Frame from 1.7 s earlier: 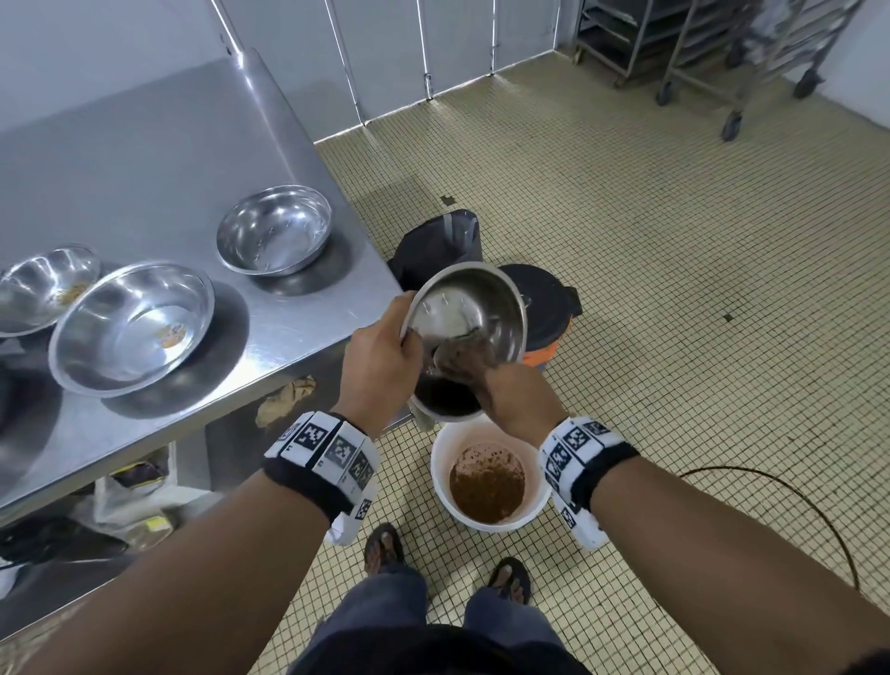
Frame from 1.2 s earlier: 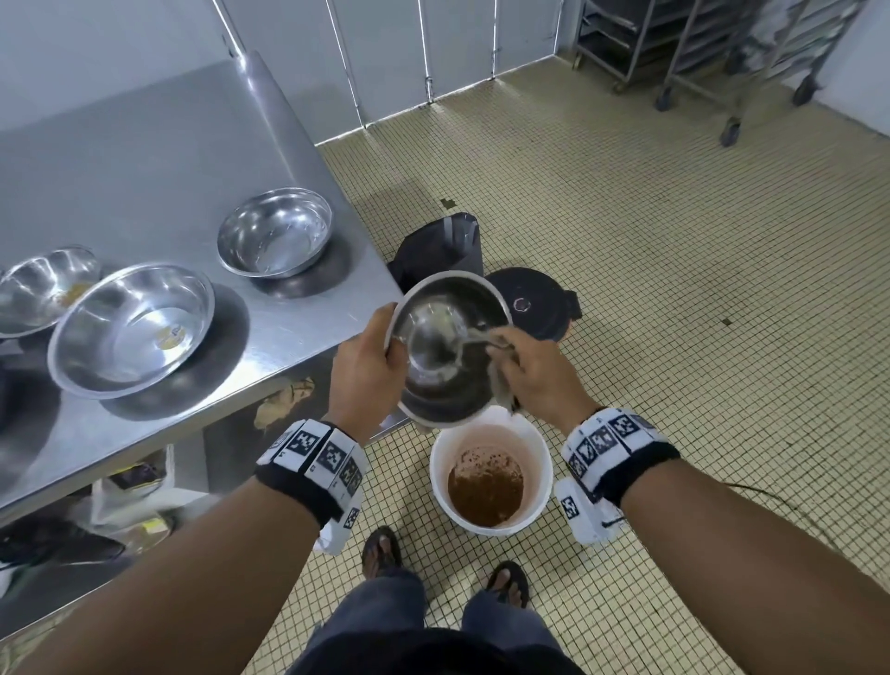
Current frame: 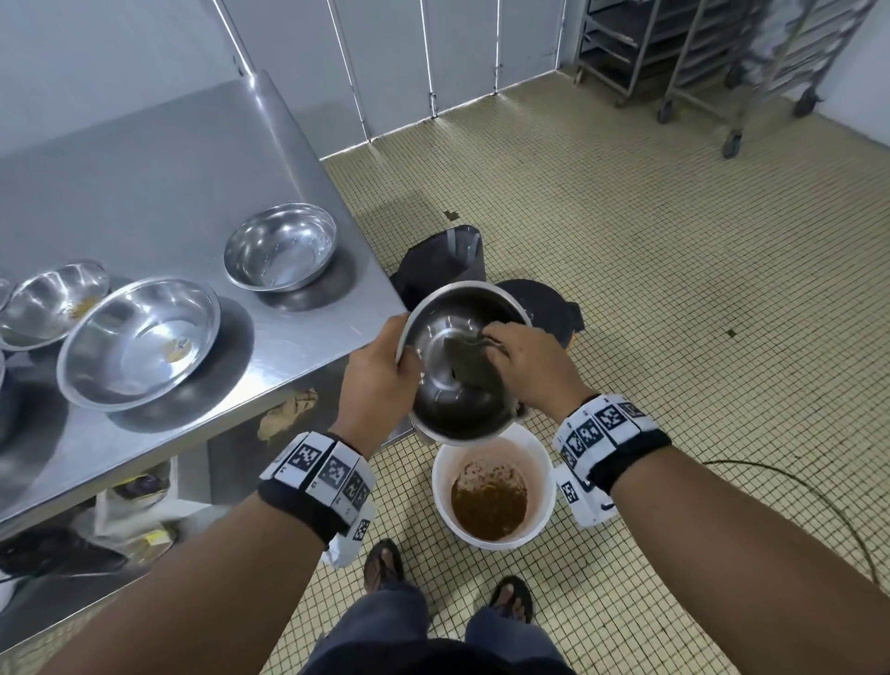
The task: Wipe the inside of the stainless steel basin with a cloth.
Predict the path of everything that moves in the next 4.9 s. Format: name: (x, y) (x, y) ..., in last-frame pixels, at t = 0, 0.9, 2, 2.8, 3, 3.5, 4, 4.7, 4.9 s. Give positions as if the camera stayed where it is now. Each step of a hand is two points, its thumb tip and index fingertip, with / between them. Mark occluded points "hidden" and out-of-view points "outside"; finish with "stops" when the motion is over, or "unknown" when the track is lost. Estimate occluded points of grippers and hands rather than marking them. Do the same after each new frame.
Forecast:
stainless steel basin: (464, 362) (475, 352) (467, 278) (475, 288) (472, 275) (470, 250) (478, 263) (484, 210) (493, 182)
gray-brown cloth: (470, 362) (504, 269) (545, 238) (548, 242) (551, 232) (554, 244) (559, 245) (579, 197) (581, 194)
left hand: (406, 342)/(418, 316) (397, 327)/(423, 298) (411, 208)/(424, 198) (440, 208)/(454, 178) (429, 194)/(448, 190) (406, 181)/(424, 168) (417, 195)/(437, 179) (413, 143)/(433, 109) (399, 139)/(418, 120)
right hand: (487, 344)/(479, 341) (500, 288)/(517, 263) (530, 256)/(552, 235) (537, 235)/(536, 215) (537, 212)/(543, 207) (544, 224)/(566, 209) (542, 237)/(566, 218) (566, 177)/(579, 161) (567, 166)/(600, 150)

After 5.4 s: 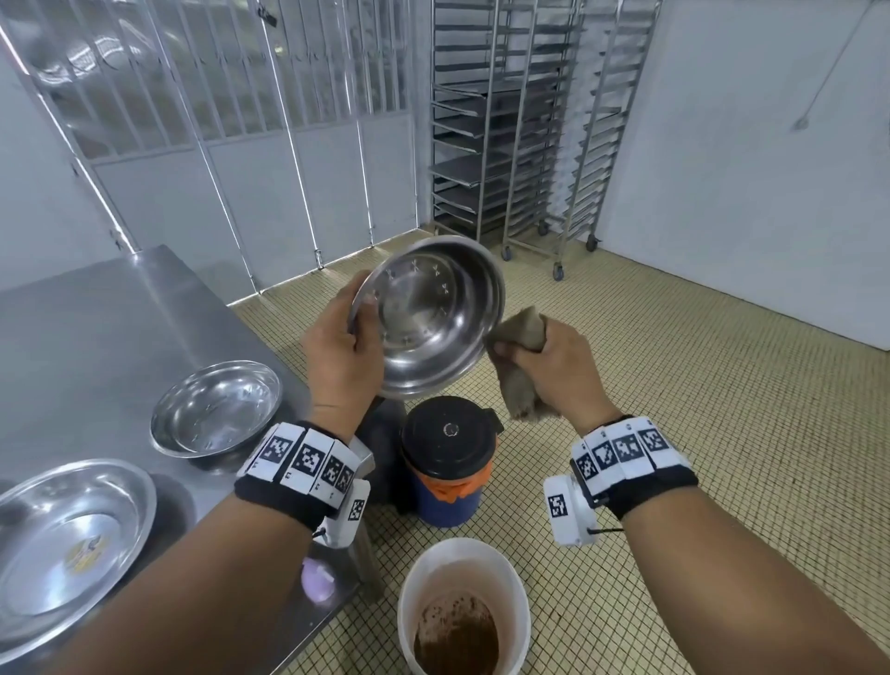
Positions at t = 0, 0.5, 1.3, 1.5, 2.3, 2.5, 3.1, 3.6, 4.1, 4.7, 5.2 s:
stainless steel basin: (426, 316) (447, 342) (448, 361) (451, 371) (455, 417) (460, 428) (450, 423) (444, 403) (446, 384) (451, 394) (458, 388)
gray-brown cloth: (517, 356) (442, 402) (496, 344) (495, 344) (497, 380) (497, 383) (491, 373) (496, 370) (501, 358) (498, 353) (499, 338)
left hand: (365, 296)/(364, 270) (383, 314)/(387, 294) (383, 337)/(398, 337) (390, 342)/(405, 346) (413, 346)/(430, 337) (412, 365)/(429, 362) (409, 357)/(426, 355) (399, 348)/(417, 334) (391, 348)/(402, 339) (405, 346)/(416, 354) (408, 336)/(423, 346)
right hand: (497, 342)/(514, 336) (457, 410)/(440, 399) (495, 339)/(513, 337) (498, 333)/(510, 337) (487, 364)/(495, 361) (492, 352)/(521, 332) (480, 379)/(497, 364) (487, 372)/(499, 357) (493, 353)/(499, 348) (489, 352)/(498, 340) (497, 336)/(502, 323)

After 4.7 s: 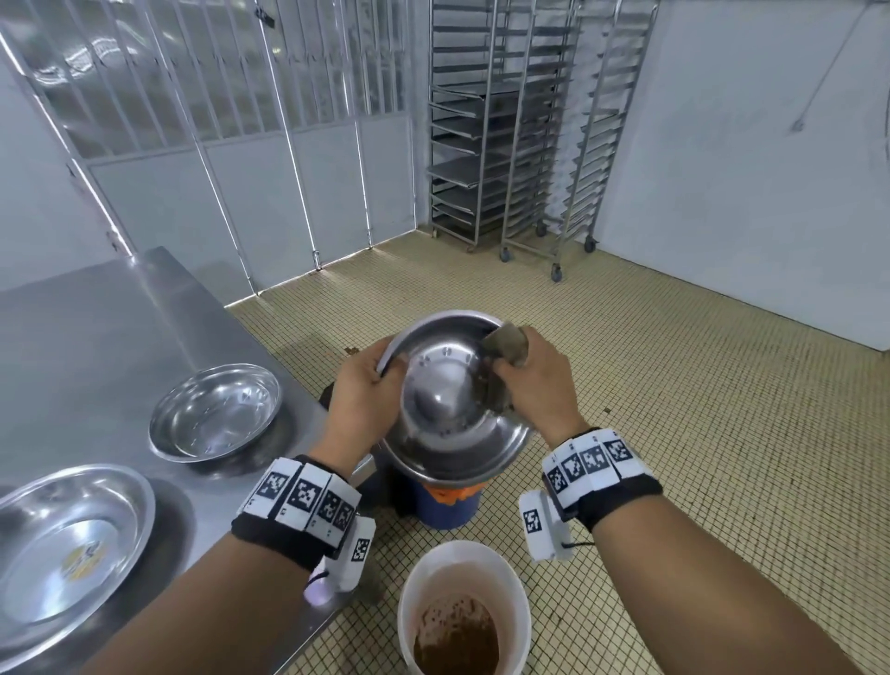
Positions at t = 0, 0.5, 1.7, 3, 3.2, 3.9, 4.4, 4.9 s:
stainless steel basin: (453, 398) (461, 392) (451, 356) (453, 349) (460, 359) (442, 328) stops
gray-brown cloth: (501, 356) (502, 341) (517, 321) (519, 322) (519, 327) (510, 337) (511, 334) (508, 340)
left hand: (407, 350)/(419, 358) (410, 340)/(426, 350) (399, 312)/(419, 320) (397, 313)/(415, 321) (404, 322)/(420, 320) (380, 307)/(399, 304) (384, 315)/(388, 300) (383, 310)/(399, 305)
right hand: (491, 356)/(500, 343) (499, 340)/(504, 327) (512, 327)/(515, 302) (511, 320)/(519, 308) (513, 324)/(519, 309) (493, 331)/(509, 314) (500, 331)/(512, 316) (494, 342)/(505, 323)

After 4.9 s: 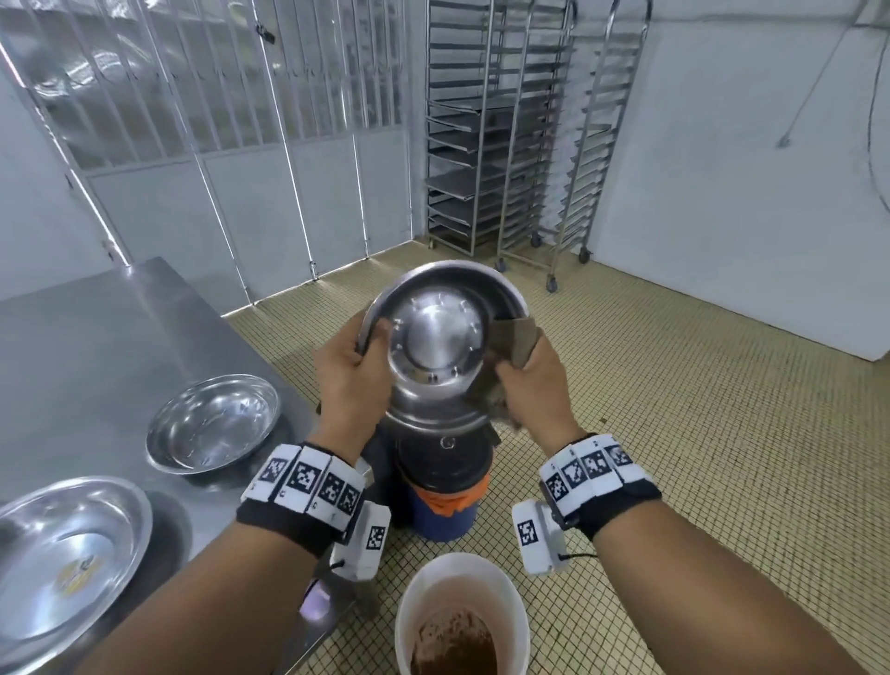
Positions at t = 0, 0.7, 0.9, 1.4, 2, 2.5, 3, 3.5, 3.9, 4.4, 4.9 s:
stainless steel basin: (444, 347) (449, 369) (456, 375) (454, 390) (449, 343) (437, 336) (421, 413) (431, 426) (419, 468) (413, 460) (428, 459)
gray-brown cloth: (506, 352) (511, 330) (506, 327) (490, 329) (509, 349) (509, 333) (447, 390) (454, 387) (475, 406) (435, 416) (451, 393)
left hand: (384, 323)/(400, 317) (401, 332)/(413, 348) (402, 333)/(417, 338) (417, 333)/(434, 322) (388, 309)/(404, 309) (367, 312)/(353, 303) (388, 341)/(398, 352) (386, 369)/(394, 402) (375, 407)/(385, 432) (369, 401)/(378, 429) (391, 400)/(399, 432)
right hand: (492, 353)/(504, 335) (501, 332)/(506, 321) (504, 328)/(506, 318) (499, 341)/(482, 312) (496, 344)/(514, 328) (498, 340)/(510, 333) (450, 413)/(452, 369) (450, 369)/(454, 367) (465, 407)/(498, 394) (441, 434)/(445, 387) (456, 407)/(456, 372)

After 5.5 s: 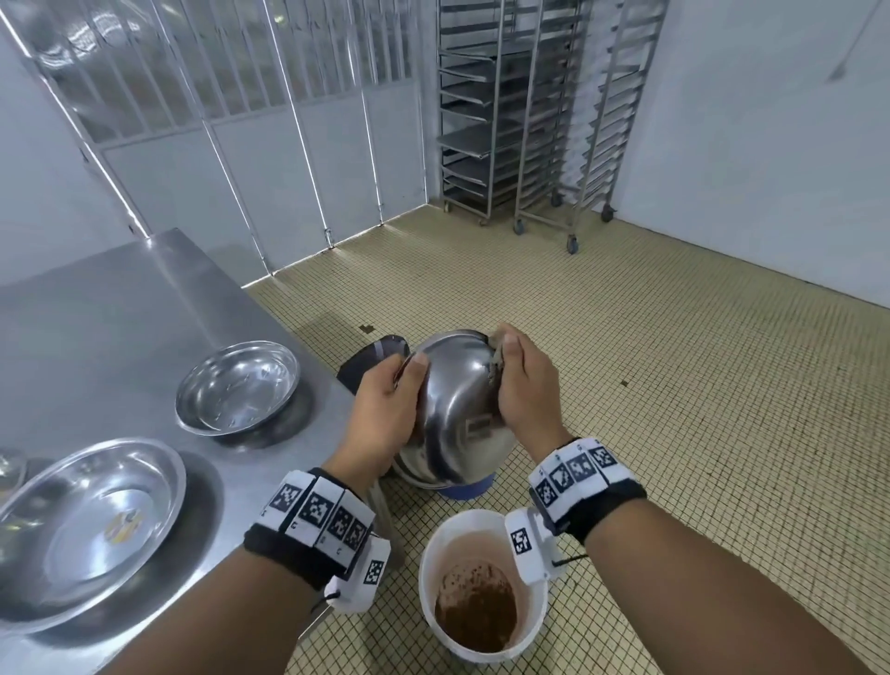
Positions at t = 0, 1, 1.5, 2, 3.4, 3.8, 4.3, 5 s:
stainless steel basin: (453, 409) (447, 413) (455, 410) (453, 379) (463, 354) (474, 361) (474, 365) (471, 353)
gray-brown cloth: (495, 356) (501, 396) (489, 375) (522, 368) (534, 352) (521, 341) (499, 338) (547, 358)
left hand: (418, 353)/(420, 387) (417, 339)/(410, 378) (425, 339)/(417, 377) (390, 313)/(391, 353) (404, 287)/(403, 330) (439, 286)/(436, 315) (453, 289)/(445, 320) (415, 289)/(413, 326)
right hand: (516, 332)/(490, 341) (480, 338)/(473, 356) (475, 331)/(467, 350) (508, 313)/(494, 328) (527, 293)/(513, 312) (513, 283)/(506, 307) (486, 283)/(478, 300) (545, 302)/(526, 311)

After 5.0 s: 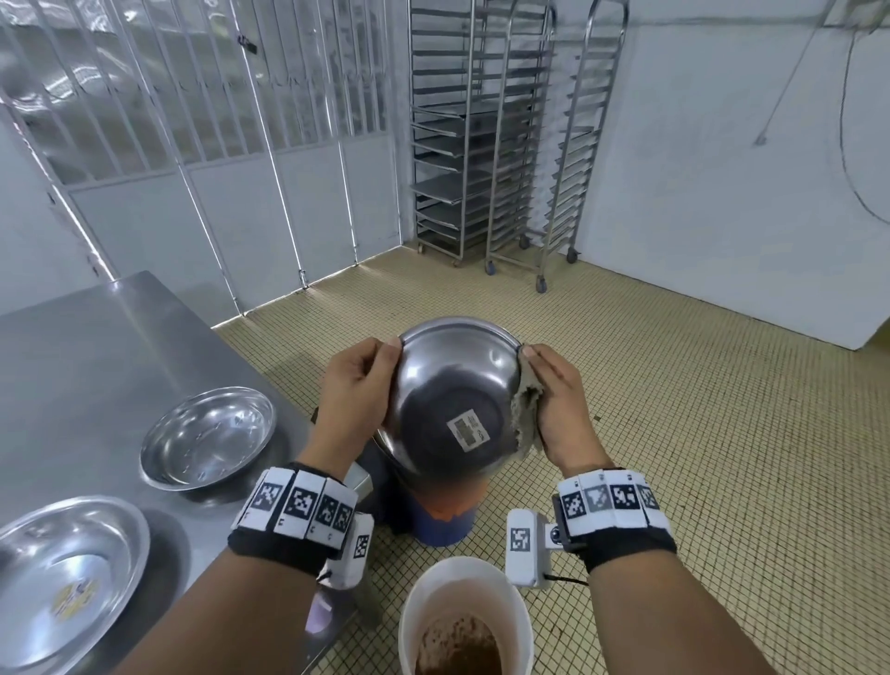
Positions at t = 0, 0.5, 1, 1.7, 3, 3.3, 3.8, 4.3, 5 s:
stainless steel basin: (453, 399) (454, 407) (451, 412) (447, 424) (443, 439) (439, 411) (445, 410) (445, 432) (445, 401)
gray-brown cloth: (526, 404) (520, 403) (494, 387) (480, 402) (473, 420) (499, 410) (503, 402) (479, 417) (512, 402)
left hand: (398, 339)/(396, 375) (404, 335)/(408, 367) (407, 343)/(409, 374) (432, 350)/(427, 372) (437, 366)/(423, 390) (392, 336)/(392, 371) (395, 341)/(393, 378) (426, 359)/(422, 380) (383, 338)/(380, 379)
right hand: (522, 350)/(505, 359) (514, 350)/(500, 367) (490, 336)/(480, 354) (470, 349)/(463, 367) (462, 367)/(456, 381) (498, 355)/(486, 379) (500, 345)/(490, 371) (472, 361)/(466, 384) (513, 347)/(502, 374)

